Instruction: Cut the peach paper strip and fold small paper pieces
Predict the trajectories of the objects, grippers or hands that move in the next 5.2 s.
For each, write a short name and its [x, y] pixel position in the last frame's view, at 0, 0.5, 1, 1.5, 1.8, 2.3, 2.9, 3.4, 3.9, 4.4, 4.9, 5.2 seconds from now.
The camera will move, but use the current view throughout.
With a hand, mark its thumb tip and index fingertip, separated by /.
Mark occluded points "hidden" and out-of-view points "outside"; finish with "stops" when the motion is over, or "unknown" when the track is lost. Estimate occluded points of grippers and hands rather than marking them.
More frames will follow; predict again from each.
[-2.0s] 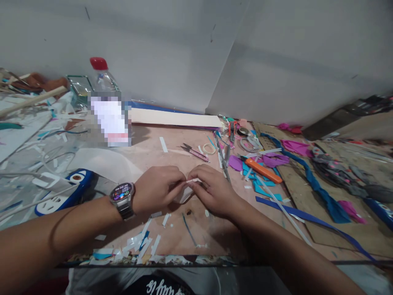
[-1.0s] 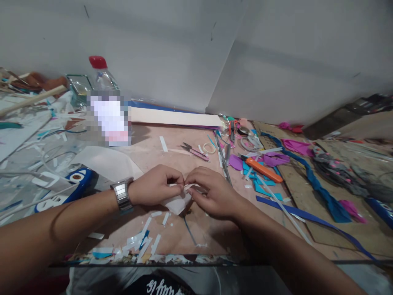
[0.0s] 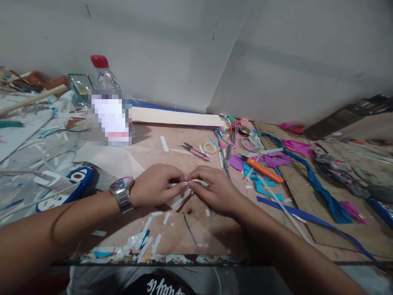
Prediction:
pale peach paper strip: [179, 199] [191, 194] [187, 185] [183, 184] [185, 184] [187, 182] [189, 194] [189, 195] [189, 195] [192, 193] [190, 190] [192, 185]
left hand: [188, 185]/[181, 189] [184, 188]/[177, 188] [181, 180]/[179, 181] [182, 176]/[178, 178] [183, 174]/[177, 180] [185, 170]/[175, 181] [191, 191]/[176, 190] [191, 191]/[173, 190] [189, 186]/[181, 189] [189, 189]/[181, 184] [185, 184]/[183, 184] [183, 181]/[180, 183]
right hand: [189, 183]/[187, 184] [188, 186]/[185, 186] [191, 179]/[187, 181] [191, 183]/[194, 193] [199, 181]/[192, 189] [200, 178]/[201, 187] [200, 184]/[193, 179] [194, 182]/[194, 186] [194, 180]/[194, 182] [194, 179]/[195, 183] [197, 176]/[195, 187] [200, 169]/[196, 183]

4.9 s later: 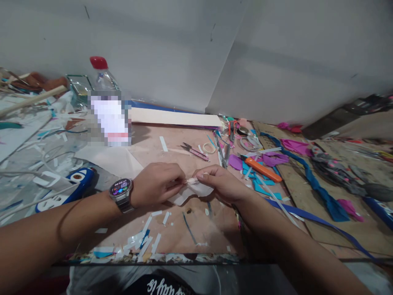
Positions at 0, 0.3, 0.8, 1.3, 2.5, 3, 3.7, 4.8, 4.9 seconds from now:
pale peach paper strip: [190, 189] [191, 185] [192, 182] [188, 188] [187, 195] [184, 198] [182, 198] [180, 200] [179, 202]
left hand: [185, 184]/[182, 184] [183, 181]/[180, 183] [182, 181]/[180, 182] [181, 183]/[180, 184] [188, 192]/[183, 191] [188, 192]/[179, 194] [185, 192]/[179, 194] [185, 186]/[178, 192] [184, 187]/[178, 192]
right hand: [196, 175]/[194, 187] [199, 168]/[195, 183] [207, 159]/[199, 178] [191, 186]/[191, 181] [189, 185]/[195, 187] [188, 189]/[186, 189] stops

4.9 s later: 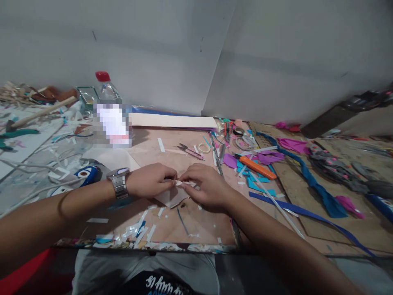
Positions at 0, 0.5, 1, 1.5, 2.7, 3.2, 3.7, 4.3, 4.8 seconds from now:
pale peach paper strip: [173, 196] [170, 196] [167, 200] [167, 200] [173, 196] [168, 206] [168, 203] [169, 201] [171, 200]
left hand: [177, 182]/[172, 187] [175, 181]/[170, 188] [178, 185]/[168, 194] [175, 185]/[172, 191] [175, 187]/[166, 195] [177, 191]/[165, 201] [177, 190]/[163, 200] [173, 191]/[169, 197] [174, 194]/[172, 198]
right hand: [182, 185]/[179, 184] [180, 183]/[178, 186] [177, 187]/[177, 190] [177, 187]/[176, 189] [182, 183]/[180, 185] [175, 192]/[176, 193] [177, 187]/[174, 188] [179, 186]/[174, 188] [182, 184]/[177, 185]

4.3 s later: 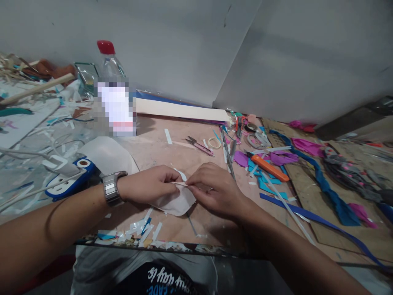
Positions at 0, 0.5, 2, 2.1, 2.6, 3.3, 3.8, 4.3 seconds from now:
pale peach paper strip: [179, 201] [181, 199] [178, 200] [177, 200] [178, 201] [187, 201] stops
left hand: [184, 190]/[179, 196] [185, 193]/[182, 196] [189, 184]/[178, 191] [189, 184]/[178, 192] [189, 184]/[179, 192] [191, 187]/[186, 193] [193, 189]/[186, 194] [190, 189]/[186, 193]
right hand: [190, 185]/[185, 186] [193, 183]/[188, 184] [187, 184]/[186, 183] [187, 184]/[186, 183] [188, 186]/[186, 187] [190, 189]/[192, 193] stops

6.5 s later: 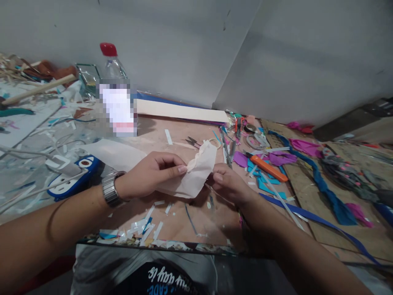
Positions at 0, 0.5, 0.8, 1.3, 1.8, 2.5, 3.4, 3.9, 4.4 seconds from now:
pale peach paper strip: [192, 178] [190, 188] [185, 201] [181, 199] [187, 198] [186, 198] [185, 194] [188, 199] [185, 194]
left hand: [190, 170]/[184, 177] [188, 181]/[184, 188] [188, 188]/[186, 194] [185, 188]/[185, 191] [191, 192]/[184, 197] [188, 190]/[183, 194] [176, 187]/[174, 190] [184, 193]/[178, 194] [185, 183]/[177, 191]
right hand: [210, 177]/[199, 183] [223, 156]/[223, 163] [191, 192]/[194, 195] [191, 190]/[190, 191] [191, 190]/[192, 194] [192, 188]/[192, 192] [191, 187]/[192, 192] [191, 187]/[197, 196] [194, 179]/[192, 180]

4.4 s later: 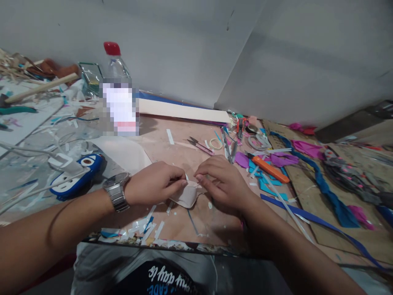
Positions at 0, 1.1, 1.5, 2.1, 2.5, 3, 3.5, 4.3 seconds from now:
pale peach paper strip: [187, 194] [192, 196] [194, 199] [195, 203] [193, 202] [188, 201] [187, 197] [187, 196]
left hand: [187, 183]/[178, 191] [186, 182]/[178, 190] [189, 183]/[182, 192] [188, 188]/[178, 196] [190, 188]/[182, 196] [194, 190]/[181, 199] [193, 186]/[178, 196] [193, 186]/[177, 197]
right hand: [196, 179]/[194, 180] [199, 191]/[196, 195] [202, 193]/[201, 200] [201, 190]/[202, 197] [198, 186]/[196, 188] [191, 189]/[194, 193] [192, 183]/[192, 184] [191, 183]/[191, 184]

